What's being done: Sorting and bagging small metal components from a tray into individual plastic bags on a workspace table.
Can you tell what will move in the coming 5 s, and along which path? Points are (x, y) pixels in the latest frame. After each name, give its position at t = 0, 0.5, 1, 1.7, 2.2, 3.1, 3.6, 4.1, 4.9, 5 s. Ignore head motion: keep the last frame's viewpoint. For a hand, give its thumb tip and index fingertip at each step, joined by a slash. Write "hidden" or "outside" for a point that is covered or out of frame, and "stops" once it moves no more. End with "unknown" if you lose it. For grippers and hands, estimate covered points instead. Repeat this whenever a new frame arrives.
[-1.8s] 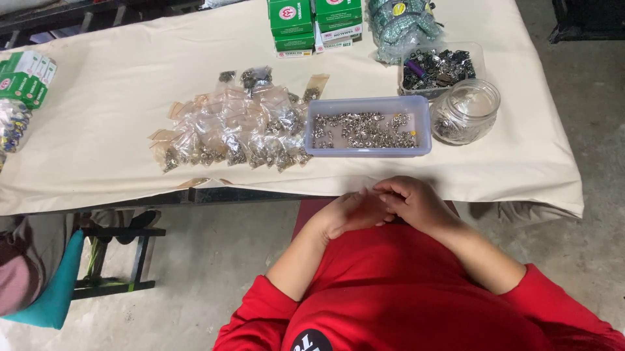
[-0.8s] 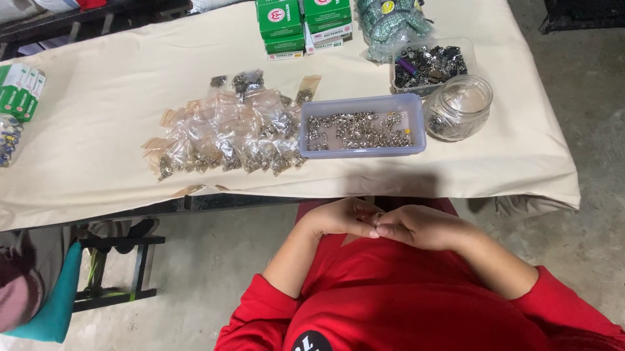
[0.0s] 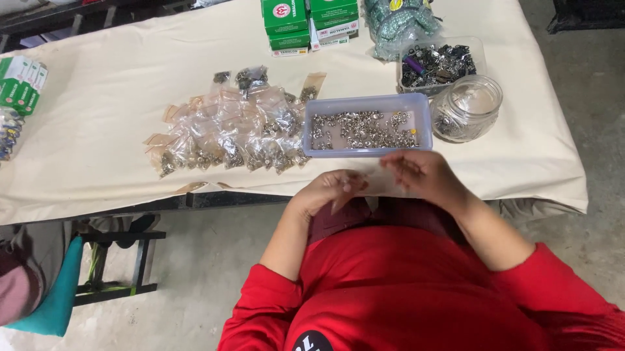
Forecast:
small tan-tinted plastic bag: (344, 196) (323, 186) (321, 185) (321, 186) (317, 159) (349, 124) stops
left hand: (355, 185)/(350, 182) (316, 173)/(335, 163) (313, 173)/(332, 163) (311, 173)/(332, 164) (309, 148)/(324, 133) (355, 135)/(350, 110) (357, 136)/(351, 114) stops
right hand: (389, 166)/(380, 160) (377, 131)/(373, 130) (339, 141)/(329, 133) (379, 143)/(371, 130) (389, 142)/(383, 140) (375, 120)/(374, 109) (362, 113)/(359, 104) stops

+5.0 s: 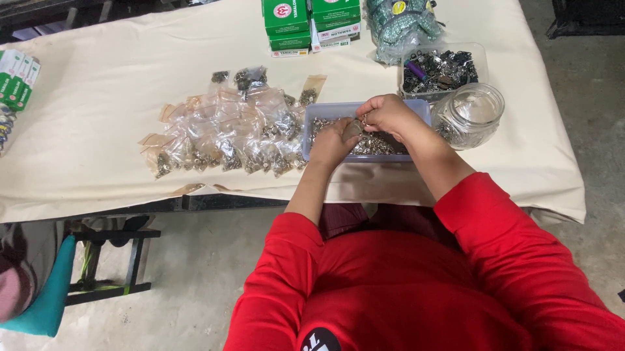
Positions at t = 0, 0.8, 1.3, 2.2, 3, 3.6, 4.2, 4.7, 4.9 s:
right hand: (366, 121)/(358, 112) (366, 120)/(358, 112) (365, 122)/(357, 115) (363, 125)/(354, 114) (362, 119)/(351, 114) (366, 101)/(357, 102) (377, 150)/(375, 145) (372, 125)/(370, 119) (369, 121)/(365, 113)

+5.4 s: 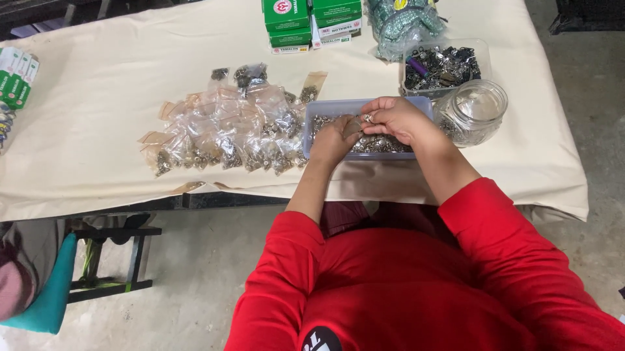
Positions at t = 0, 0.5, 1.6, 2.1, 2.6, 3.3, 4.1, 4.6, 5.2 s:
small tan-tinted plastic bag: (352, 128) (353, 129) (352, 128) (352, 129) (352, 130) (352, 128) (349, 130) (325, 124) (335, 116)
left hand: (360, 137)/(353, 119) (360, 137)/(354, 119) (360, 138)/(353, 119) (359, 138)/(353, 119) (360, 138)/(353, 119) (359, 137)/(355, 118) (348, 123)/(355, 109) (327, 114)/(329, 108) (345, 116)/(337, 106)
right hand: (372, 120)/(363, 110) (369, 122)/(360, 115) (367, 121)/(358, 111) (367, 116)/(358, 108) (365, 116)/(355, 110) (367, 129)/(360, 130) (358, 113)/(353, 113) (365, 110)/(357, 107) (387, 124)/(392, 137)

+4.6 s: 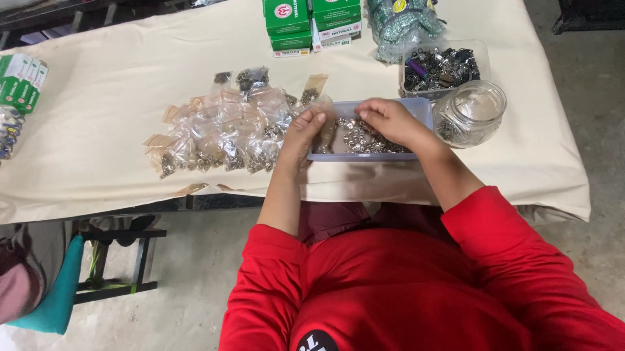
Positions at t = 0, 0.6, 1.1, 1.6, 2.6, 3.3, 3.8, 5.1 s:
small tan-tinted plastic bag: (325, 127) (335, 119) (336, 120) (337, 123) (348, 129) stops
handful of small silver metal parts: hidden hidden hidden hidden (388, 122) (369, 121) stops
left hand: (326, 117)/(329, 112) (345, 119)/(337, 109) (347, 123)/(339, 109) (347, 128)/(339, 112) (359, 141)/(350, 119) stops
right hand: (365, 112)/(357, 110) (387, 126)/(392, 140) (400, 133)/(401, 138) (385, 142)/(382, 124) (390, 113)/(383, 112) (373, 120)/(367, 113) (373, 119)/(364, 111) (370, 119)/(363, 110)

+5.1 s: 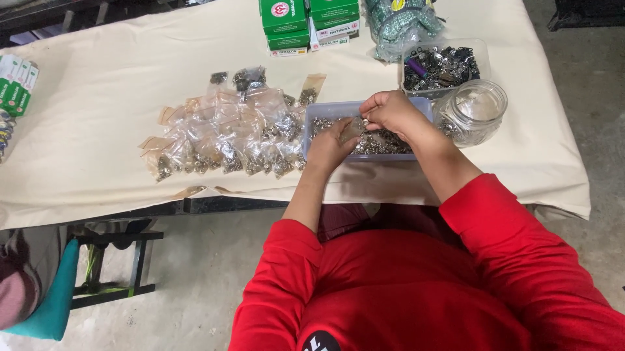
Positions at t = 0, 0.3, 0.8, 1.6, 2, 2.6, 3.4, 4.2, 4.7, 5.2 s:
small tan-tinted plastic bag: (352, 131) (352, 130) (352, 130) (351, 131) (350, 131) (354, 128) (364, 127) (274, 120) (288, 125) (284, 128)
left hand: (358, 143)/(350, 121) (357, 143)/(350, 122) (357, 142)/(350, 121) (357, 143)/(350, 122) (357, 142)/(349, 122) (349, 115)/(347, 96) (366, 132)/(368, 124) (271, 125)/(272, 120) (291, 138)/(290, 128) (289, 142)/(272, 126)
right hand: (369, 117)/(361, 109) (369, 118)/(362, 109) (371, 122)/(361, 110) (363, 118)/(355, 114) (365, 117)/(351, 114) (363, 112)/(361, 114) (377, 122)/(373, 100) (422, 169)/(424, 153) stops

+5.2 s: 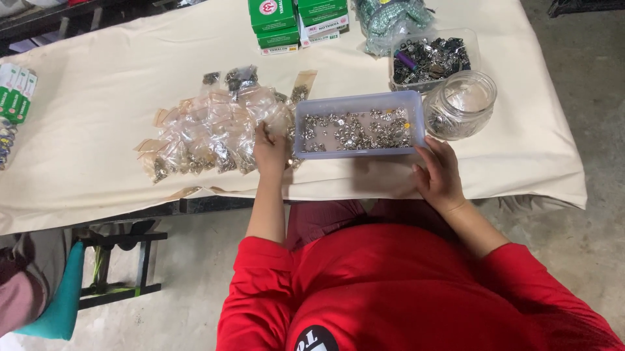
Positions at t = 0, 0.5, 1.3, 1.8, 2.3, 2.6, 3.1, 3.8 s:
small clear zip bag: hidden hidden hidden hidden (468, 103) (480, 81) (400, 127) (379, 151)
left hand: (281, 139)/(264, 124) (324, 154)/(327, 143) (334, 161)/(318, 139) (335, 164)/(321, 140) (335, 165)/(322, 141) (333, 165)/(321, 141) (388, 164)/(382, 126) (376, 147)/(371, 143)
right hand: (416, 165)/(417, 147) (409, 153)/(407, 145) (473, 88)/(462, 85) (450, 121)/(450, 115) (476, 95)/(453, 100) (499, 59)/(490, 49) (414, 118)/(416, 106) (396, 139)/(391, 129)

